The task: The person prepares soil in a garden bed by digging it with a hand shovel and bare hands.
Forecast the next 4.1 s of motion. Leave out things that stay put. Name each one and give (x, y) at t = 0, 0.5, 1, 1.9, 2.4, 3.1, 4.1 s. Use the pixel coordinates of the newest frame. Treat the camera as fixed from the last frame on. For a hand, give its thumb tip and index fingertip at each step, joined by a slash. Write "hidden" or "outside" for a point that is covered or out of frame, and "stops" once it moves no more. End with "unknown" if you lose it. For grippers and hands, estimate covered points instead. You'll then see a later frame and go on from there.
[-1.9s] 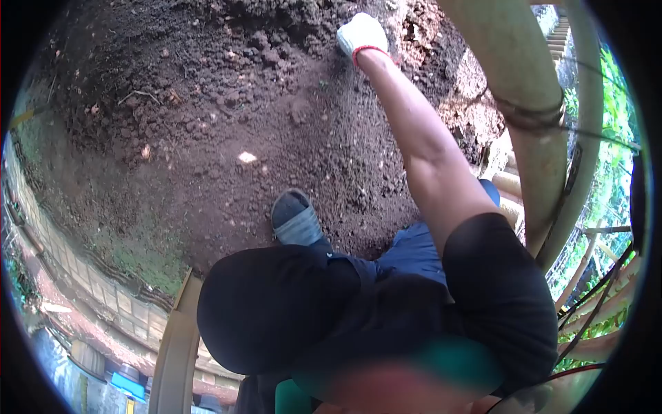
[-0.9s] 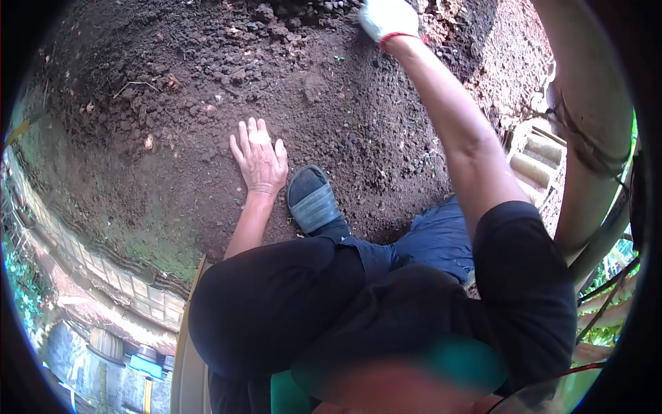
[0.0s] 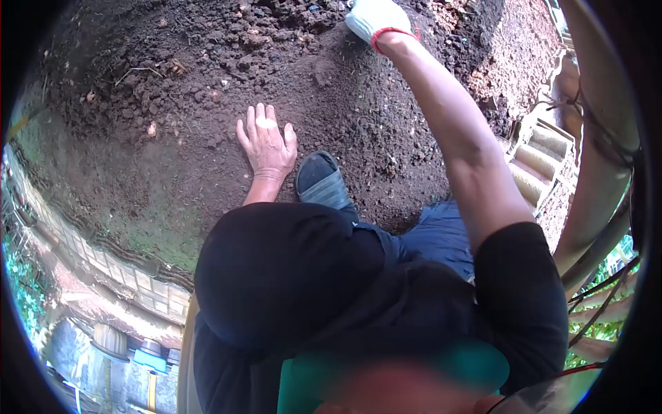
hand shovel with blue handle: (349, 5) (350, 47) (386, 101) hidden hidden (328, 55) (355, 28)
left hand: (287, 126)/(267, 106) (285, 124)/(269, 107) (373, 91)/(351, 79) (377, 62)/(389, 79) (360, 46)/(381, 55) (317, 54)/(319, 53) (361, 34)/(361, 33)
right hand: (353, 10)/(358, 13) (373, 68)/(374, 54) (401, 130)/(404, 117) (383, 98)/(384, 89) (367, 65)/(368, 68) (341, 52)/(346, 54) (362, 44)/(378, 47)

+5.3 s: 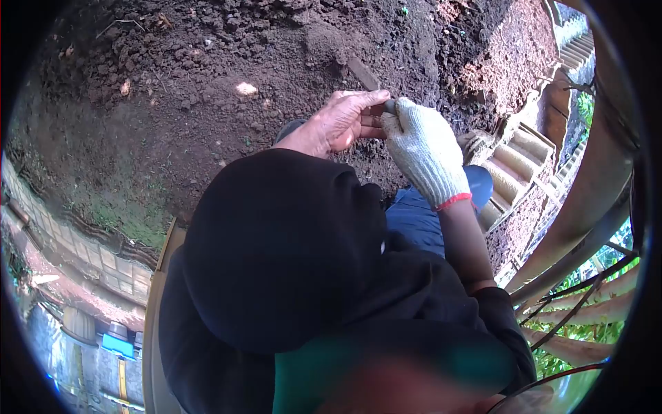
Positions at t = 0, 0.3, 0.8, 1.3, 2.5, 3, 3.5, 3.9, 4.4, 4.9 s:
hand shovel with blue handle: (374, 88) (369, 77) (351, 65) (343, 60) (395, 122) (354, 70) (353, 72) (355, 77) (352, 82) (349, 86)
left hand: (383, 91)/(391, 102) (380, 78)/(387, 86) (361, 70)/(361, 73) (347, 59)/(344, 61) (414, 95)/(414, 83) (374, 20)/(376, 16) outside outside (520, 123)/(511, 79) (356, 98)/(352, 111)
right hand: (389, 117)/(394, 116) (384, 100)/(388, 106) (359, 96)/(362, 91) (347, 85)/(347, 73) (389, 129)/(393, 120) (376, 79)/(378, 84) (375, 86)/(380, 91) (371, 88)/(377, 91) (365, 121)/(365, 117) (360, 117)/(363, 99)

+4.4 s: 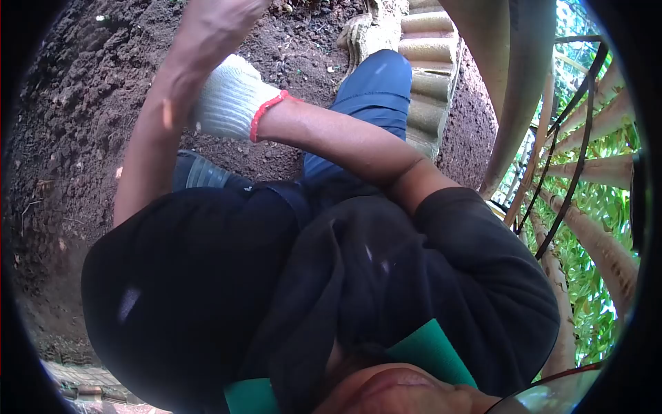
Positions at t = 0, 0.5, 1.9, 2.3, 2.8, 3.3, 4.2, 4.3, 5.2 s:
hand shovel with blue handle: (160, 101) (169, 102) (133, 100) (156, 92) (135, 107) (124, 70) (115, 136) (85, 123) (154, 118)
left hand: outside (179, 106)/(193, 115) (143, 85)/(160, 78) (171, 84)/(184, 79) (113, 104)/(87, 98) (52, 126)/(51, 119) (128, 139)/(128, 137) (126, 139)/(125, 136) (108, 114)/(91, 114)
right hand: (194, 117)/(196, 112) (195, 116)/(190, 98) (143, 97)/(144, 85) (190, 100)/(183, 82) (148, 109)/(159, 101) (145, 80)/(152, 65) (130, 142)/(149, 152) (99, 158)/(120, 155) (186, 120)/(185, 105)

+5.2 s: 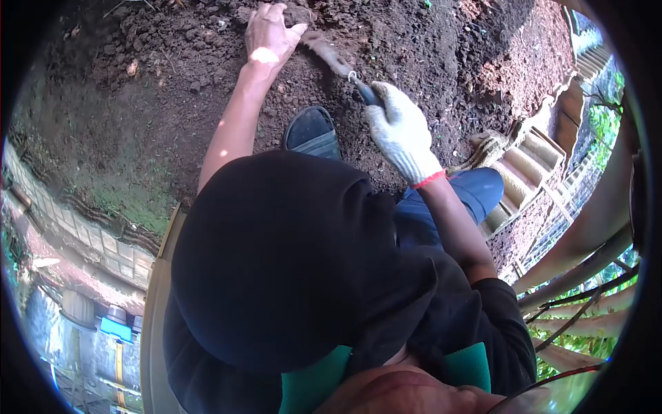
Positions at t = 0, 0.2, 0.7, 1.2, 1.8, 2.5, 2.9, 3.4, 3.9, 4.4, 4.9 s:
hand shovel with blue handle: (346, 72) (378, 60) (385, 73) (357, 87) (378, 76) (345, 107) (360, 78) (364, 80) (369, 92) (354, 92) (346, 111)
left hand: (294, 17)/outside (307, 67)/(287, 52) (301, 76)/(293, 61) (282, 69)/(282, 64) (299, 71)/(293, 58) (296, 75)/(287, 61) (295, 77)/(290, 68) (281, 52)/(286, 49) (283, 29)/(265, 23) (311, 86)/(293, 69) (298, 82)/(296, 78)
right hand: (373, 105)/(377, 91) (393, 105)/(389, 92) (365, 113)/(370, 120) (368, 121)/(375, 148) (379, 107)/(375, 101) (346, 120)/(360, 126) (365, 112)/(372, 116) (369, 106)/(373, 122) (374, 118)/(378, 138) (363, 117)/(367, 130) (357, 127)/(368, 140)

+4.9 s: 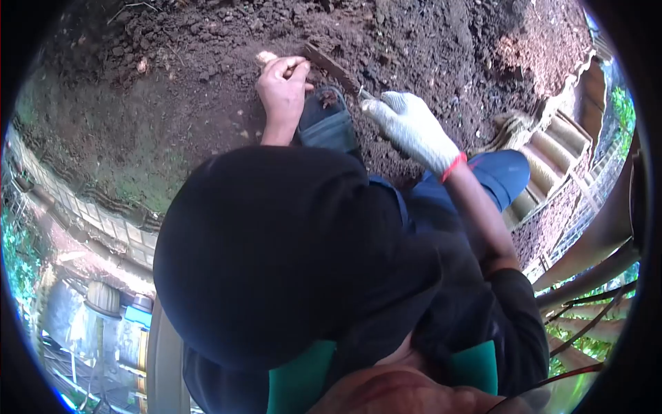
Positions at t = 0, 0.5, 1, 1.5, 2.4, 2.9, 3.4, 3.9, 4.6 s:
hand shovel with blue handle: (354, 88) (358, 60) (371, 62) (363, 86) (388, 73) (400, 60) (384, 33) (405, 45) (371, 90)
left hand: (306, 64)/(303, 59) (314, 53)/(310, 42) outside (321, 81)/(308, 60) (345, 62)/(351, 43) outside (331, 58)/(314, 43) (321, 59)/(310, 45) (314, 61)/(313, 58)
right hand: (366, 103)/(380, 117) (369, 80)/(383, 101) (376, 87)/(382, 109) (372, 106)/(384, 110) (395, 100)/(401, 109) (402, 92)/(402, 107) (379, 83)/(395, 66) (398, 85)/(406, 89) (381, 118)/(396, 129)

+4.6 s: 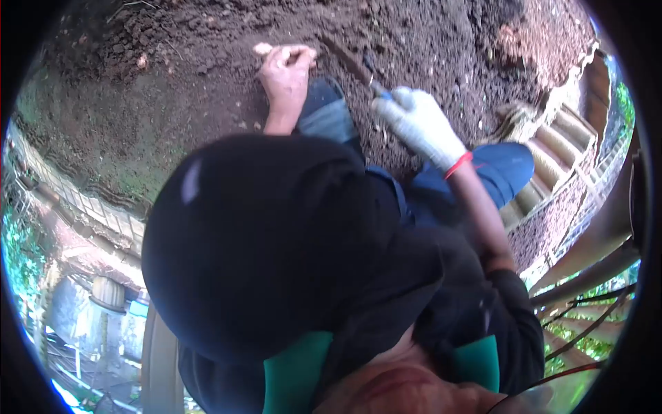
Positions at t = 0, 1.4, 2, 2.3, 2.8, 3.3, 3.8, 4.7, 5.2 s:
hand shovel with blue handle: (366, 78) (399, 38) (381, 53) (371, 79) (420, 11) outside (332, 12) outside outside
left hand: (310, 51)/(309, 48) outside (322, 45)/(316, 40) (325, 43)/(324, 33) outside outside outside outside outside
right hand: (377, 105)/(393, 117) (399, 69)/(407, 84) (388, 94)/(402, 100) (381, 99)/(392, 108) (414, 34)/(417, 48) (391, 26)/(399, 38) (351, 43)/(367, 54) outside outside

